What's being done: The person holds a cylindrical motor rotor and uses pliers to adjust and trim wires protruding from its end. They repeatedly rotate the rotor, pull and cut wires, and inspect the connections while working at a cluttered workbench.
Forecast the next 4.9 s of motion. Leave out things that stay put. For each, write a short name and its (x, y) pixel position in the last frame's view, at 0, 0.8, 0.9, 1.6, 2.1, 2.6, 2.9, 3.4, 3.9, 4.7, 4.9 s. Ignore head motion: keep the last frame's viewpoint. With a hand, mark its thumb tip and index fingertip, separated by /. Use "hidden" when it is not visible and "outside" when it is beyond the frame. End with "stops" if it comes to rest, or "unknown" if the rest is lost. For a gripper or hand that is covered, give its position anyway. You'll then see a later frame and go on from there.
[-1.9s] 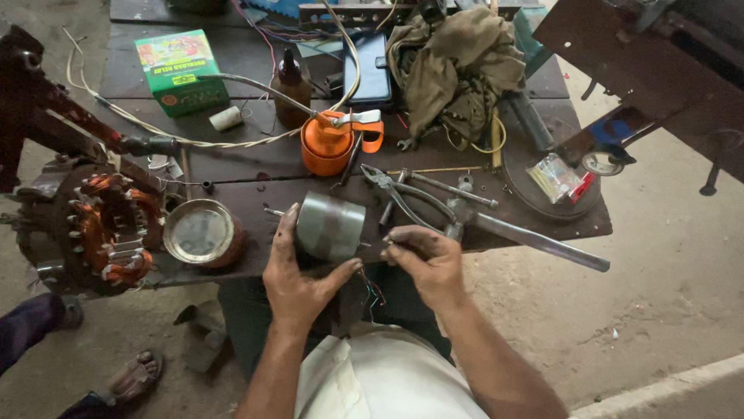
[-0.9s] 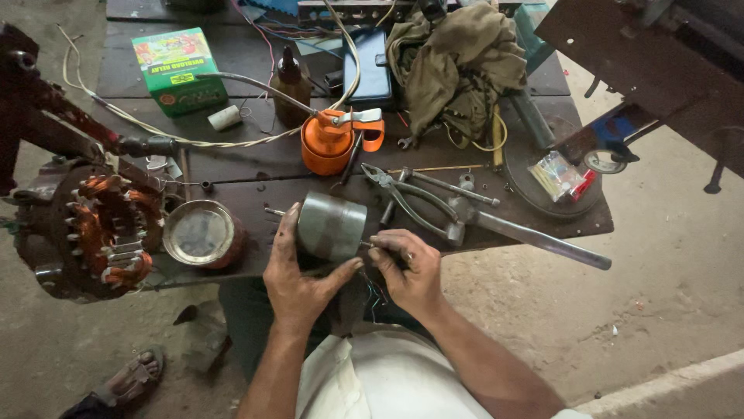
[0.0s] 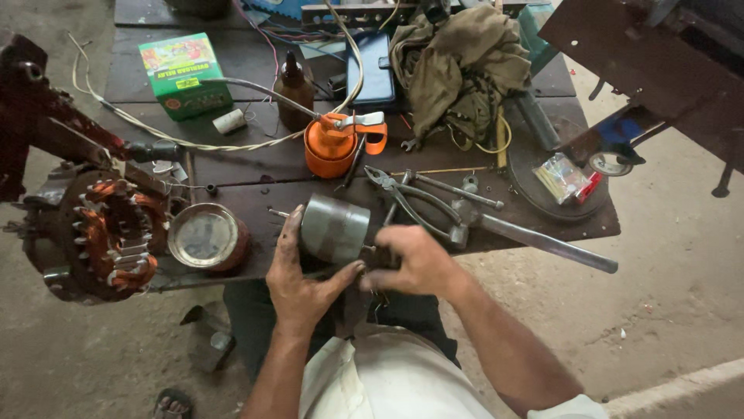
right hand: (360, 289)/(377, 256) (369, 299)/(376, 266) (367, 283)/(377, 246) (367, 281)/(381, 246) (362, 291)/(374, 253) (352, 294)/(368, 266) (354, 277)/(367, 251) (370, 250)/(376, 247) (373, 244)/(376, 246) stops

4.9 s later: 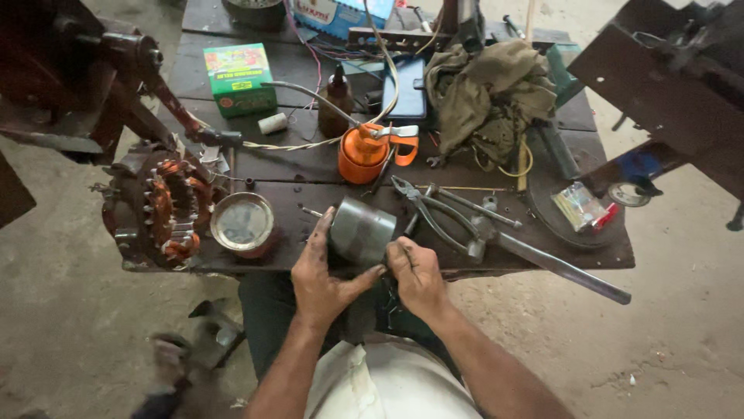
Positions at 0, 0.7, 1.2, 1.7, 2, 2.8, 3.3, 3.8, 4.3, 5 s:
grey cylindrical motor: (362, 232) (362, 236) (375, 242) stops
olive cloth rag: (489, 98) (489, 98) (489, 98) (494, 98) (494, 91) (504, 86) (503, 93) (503, 93) (494, 97) (516, 67)
left hand: (380, 268)/(327, 210) (347, 275)/(322, 222) (348, 273)/(315, 219) (334, 284)/(302, 229) (310, 284)/(294, 262) (291, 322)/(282, 307) (313, 309)/(310, 296) (334, 315)/(332, 298) (358, 316)/(355, 299) (354, 333)/(354, 313)
right hand: (392, 246)/(393, 263) (370, 275)/(393, 204) (529, 197)/(536, 185) (466, 154)/(499, 125) (461, 152)/(483, 115) (519, 117)/(528, 107) (512, 167)/(522, 160) (510, 168)/(534, 163) (520, 152)/(525, 135) (519, 133)/(542, 119)

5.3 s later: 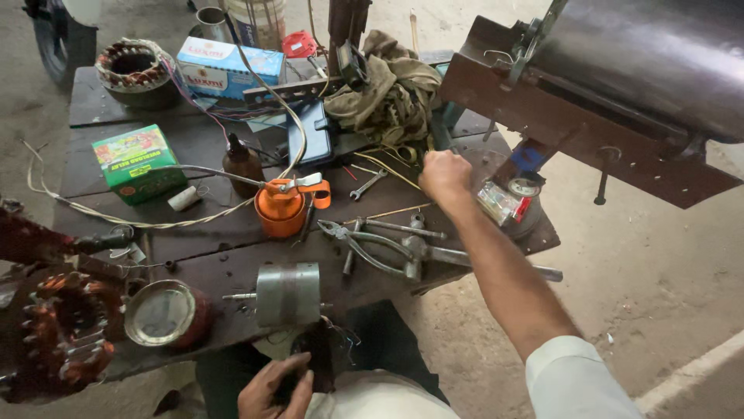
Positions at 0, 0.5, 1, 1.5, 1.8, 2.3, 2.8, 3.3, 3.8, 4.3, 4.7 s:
grey cylindrical motor: (288, 293) (288, 293) (288, 293) (288, 293) (288, 293) (288, 293) (287, 292) (300, 274) (316, 278) stops
long thin bolt: hidden hidden hidden hidden hidden hidden (237, 326) (216, 330) (238, 313) (247, 310) (256, 304)
thin yellow wire sleeve: (395, 172) (391, 174) (384, 172) (379, 176) (369, 175) (389, 191) stops
left hand: (307, 375)/(303, 356) (304, 375)/(302, 356) (307, 376)/(306, 355) (307, 381)/(306, 361) (307, 383)/(307, 364) (299, 360)/(287, 334) (224, 333)/(219, 324) (204, 341)/(187, 332) (228, 322)/(208, 310) (237, 318)/(220, 302) (252, 307)/(239, 289)
right hand: (429, 173)/(432, 166) (419, 179)/(428, 168) (400, 166)/(402, 156) (388, 186)/(402, 173) (384, 190)/(397, 178) (343, 316)/(348, 298) (299, 333)/(283, 260) (308, 306)/(288, 252) (324, 313)/(310, 260) (326, 314)/(317, 265) (321, 317)/(312, 267)

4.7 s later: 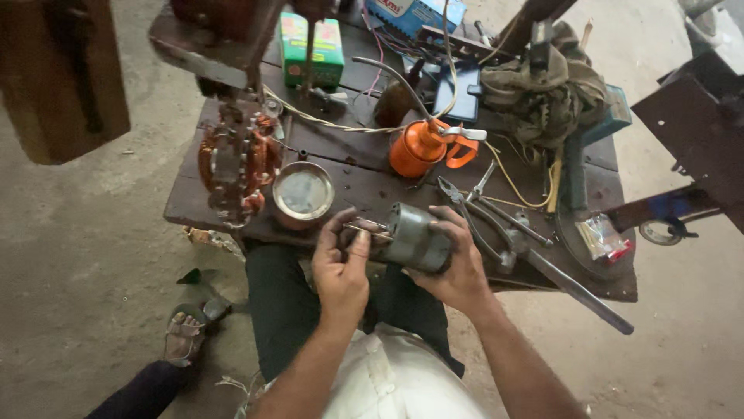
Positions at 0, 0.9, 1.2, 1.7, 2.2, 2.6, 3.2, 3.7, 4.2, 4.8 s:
grey cylindrical motor: (418, 239) (405, 236) (395, 232) (387, 239) (375, 233) (379, 234) (389, 229) (390, 225) (389, 225) (381, 229)
left hand: (364, 233)/(357, 211) (381, 245)/(369, 218) (404, 259)/(373, 216) (417, 276)/(374, 219) (403, 273)/(368, 220) (408, 275)/(372, 221) (410, 270)/(375, 209) (409, 269)/(377, 203) (408, 274)/(379, 199) (370, 240)/(362, 215)
right hand: (407, 272)/(435, 224) (401, 269)/(437, 214) (404, 280)/(438, 207) (553, 232)/(557, 225) (537, 232)/(537, 223) (529, 241)/(527, 227) (526, 253)/(534, 233) (530, 245)/(532, 228) (545, 247)/(559, 236) (461, 247)/(469, 233)

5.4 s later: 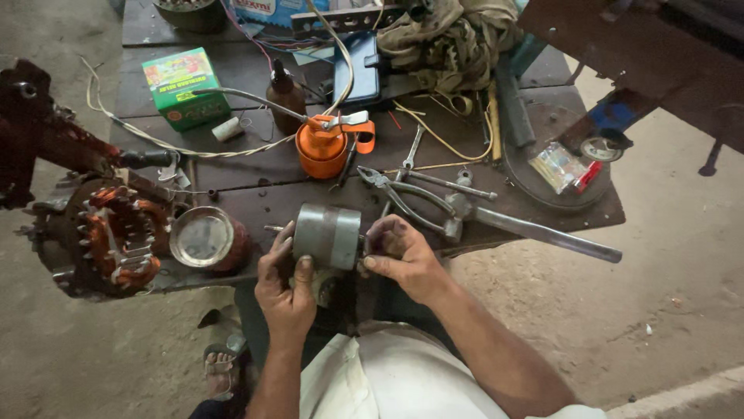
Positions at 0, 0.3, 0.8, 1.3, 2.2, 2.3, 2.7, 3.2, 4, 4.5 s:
left hand: (306, 260)/(294, 244) (321, 264)/(290, 242) (352, 273)/(288, 242) (351, 275)/(287, 243) (359, 271)/(293, 238) stops
right hand: (370, 263)/(374, 240) (366, 267)/(367, 254) (417, 237)/(419, 231) (510, 189)/(503, 176) (508, 183)/(510, 162) (508, 181)/(517, 163) (503, 179)/(508, 168) (490, 177)/(487, 163) (385, 268)/(381, 256) (372, 266)/(372, 259)

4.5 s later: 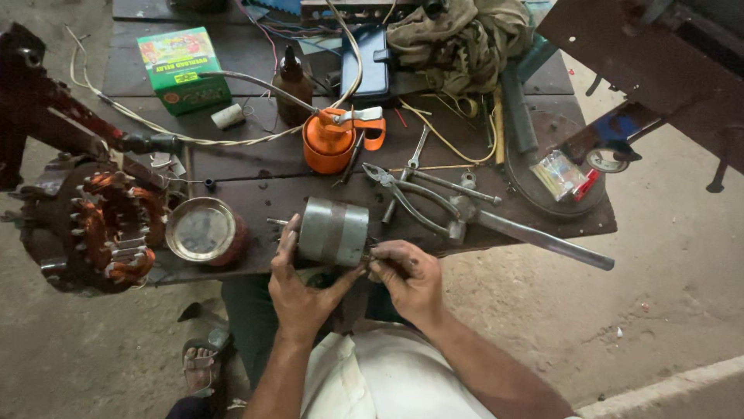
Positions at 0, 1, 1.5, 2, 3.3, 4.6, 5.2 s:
grey cylindrical motor: (334, 232) (335, 236) (338, 235) (338, 233) (338, 246) stops
left hand: (360, 269)/(297, 237) (360, 270)/(296, 240) (361, 273)/(300, 241) (361, 272)/(300, 237) (368, 282)/(302, 250) stops
right hand: (375, 262)/(376, 255) (356, 293)/(373, 262) (370, 301)/(375, 264) (373, 301)/(363, 259) (370, 278)/(379, 272) (368, 283)/(377, 276) (367, 282)/(377, 266)

